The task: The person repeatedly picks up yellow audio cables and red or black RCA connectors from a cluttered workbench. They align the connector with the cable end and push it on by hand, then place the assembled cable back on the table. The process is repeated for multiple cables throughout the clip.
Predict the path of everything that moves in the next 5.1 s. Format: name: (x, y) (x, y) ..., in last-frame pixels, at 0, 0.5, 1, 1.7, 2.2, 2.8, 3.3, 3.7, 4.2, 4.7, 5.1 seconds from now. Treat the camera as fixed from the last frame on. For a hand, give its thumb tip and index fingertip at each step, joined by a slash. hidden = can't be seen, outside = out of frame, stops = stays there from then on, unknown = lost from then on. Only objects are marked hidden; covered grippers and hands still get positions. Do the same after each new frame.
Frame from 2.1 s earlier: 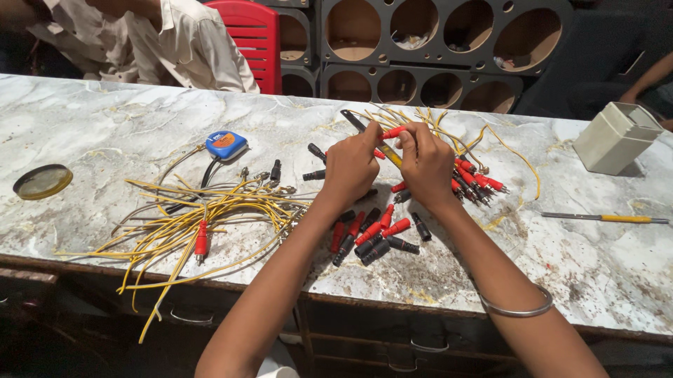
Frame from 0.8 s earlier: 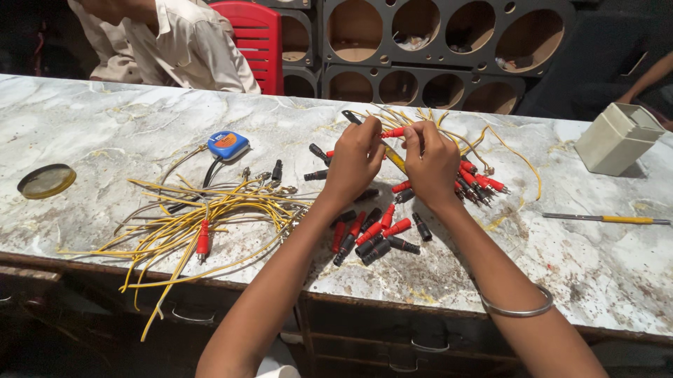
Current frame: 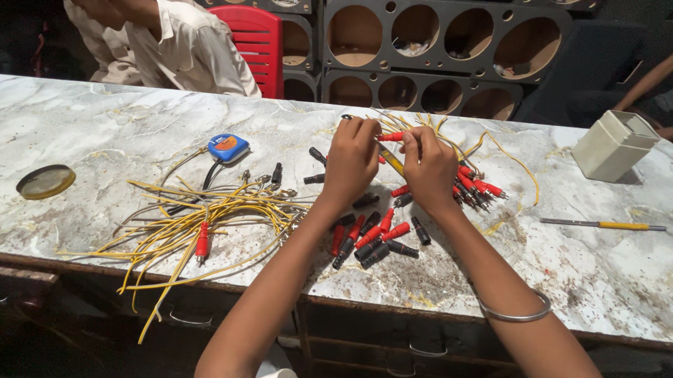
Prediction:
left hand: (375, 142)/(377, 131) (366, 153)/(371, 140) (369, 137)/(376, 137) (364, 149)/(381, 123) (359, 142)/(365, 136) (365, 147)/(372, 126) (373, 147)/(378, 134) (365, 150)/(371, 138) (368, 151)/(371, 146) (375, 141)/(366, 148) (366, 153)/(374, 144)
right hand: (406, 134)/(407, 139) (401, 135)/(405, 137) (398, 136)/(404, 131) (398, 138)/(404, 132) (392, 139)/(399, 132) (396, 139)/(403, 134) (403, 135)/(406, 132) (398, 139)/(402, 134) stops

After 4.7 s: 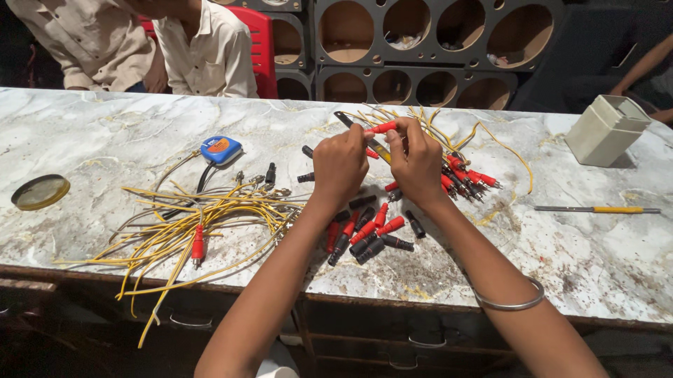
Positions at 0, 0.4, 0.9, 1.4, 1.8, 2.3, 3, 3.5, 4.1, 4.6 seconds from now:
yellow audio cable with metal plug: hidden hidden hidden hidden hidden hidden hidden (315, 147) (312, 156) (309, 163)
left hand: (368, 136)/(360, 144) (360, 148)/(368, 139) (364, 148)/(367, 140) (361, 148)/(365, 140) (363, 145)/(365, 140) (372, 140)/(364, 144) (371, 140)/(362, 144) (363, 144)/(368, 137) (369, 142)/(371, 131) (375, 136)/(372, 133)

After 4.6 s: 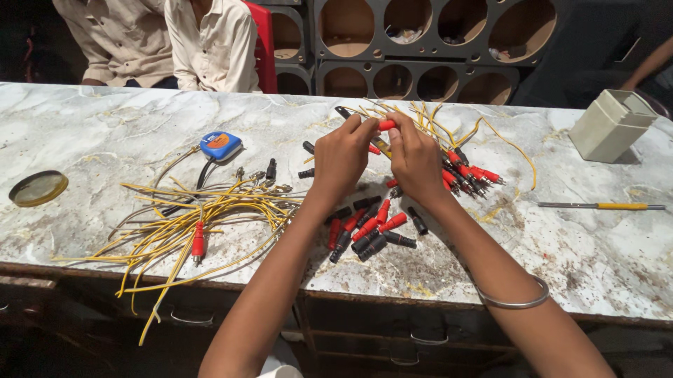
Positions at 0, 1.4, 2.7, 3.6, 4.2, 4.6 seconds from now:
yellow audio cable with metal plug: (309, 159) (301, 153) (301, 156) (299, 161) (299, 148) (293, 123)
left hand: (376, 131)/(373, 128) (374, 133)/(368, 131) (366, 138)/(369, 129) (374, 138)/(369, 136) (361, 139)/(371, 126) (358, 135)/(367, 127)

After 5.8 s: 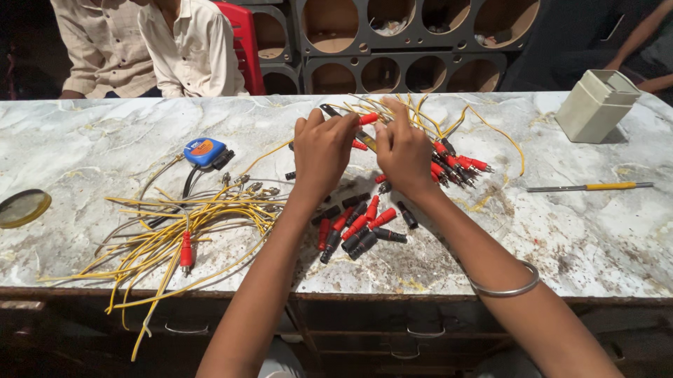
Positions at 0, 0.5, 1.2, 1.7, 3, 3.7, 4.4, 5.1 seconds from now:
red RCA connector sleeve: (368, 119) (369, 119) (364, 123) hidden (373, 122) (381, 121) stops
yellow audio cable with metal plug: (282, 147) (286, 155) (289, 138) (291, 139) (287, 155) (296, 147) (294, 147) (291, 152)
left hand: (358, 127)/(355, 121) (358, 131)/(360, 120) (360, 136)/(362, 126) (361, 141)/(368, 132) (364, 129)/(364, 122) (364, 132)/(374, 119) stops
right hand: (381, 125)/(386, 102) (385, 122)/(382, 113) (386, 131)/(372, 120) (390, 128)/(381, 121) (384, 123)/(382, 117) (394, 118)/(391, 115) (395, 113)/(392, 128) (396, 121)/(391, 118)

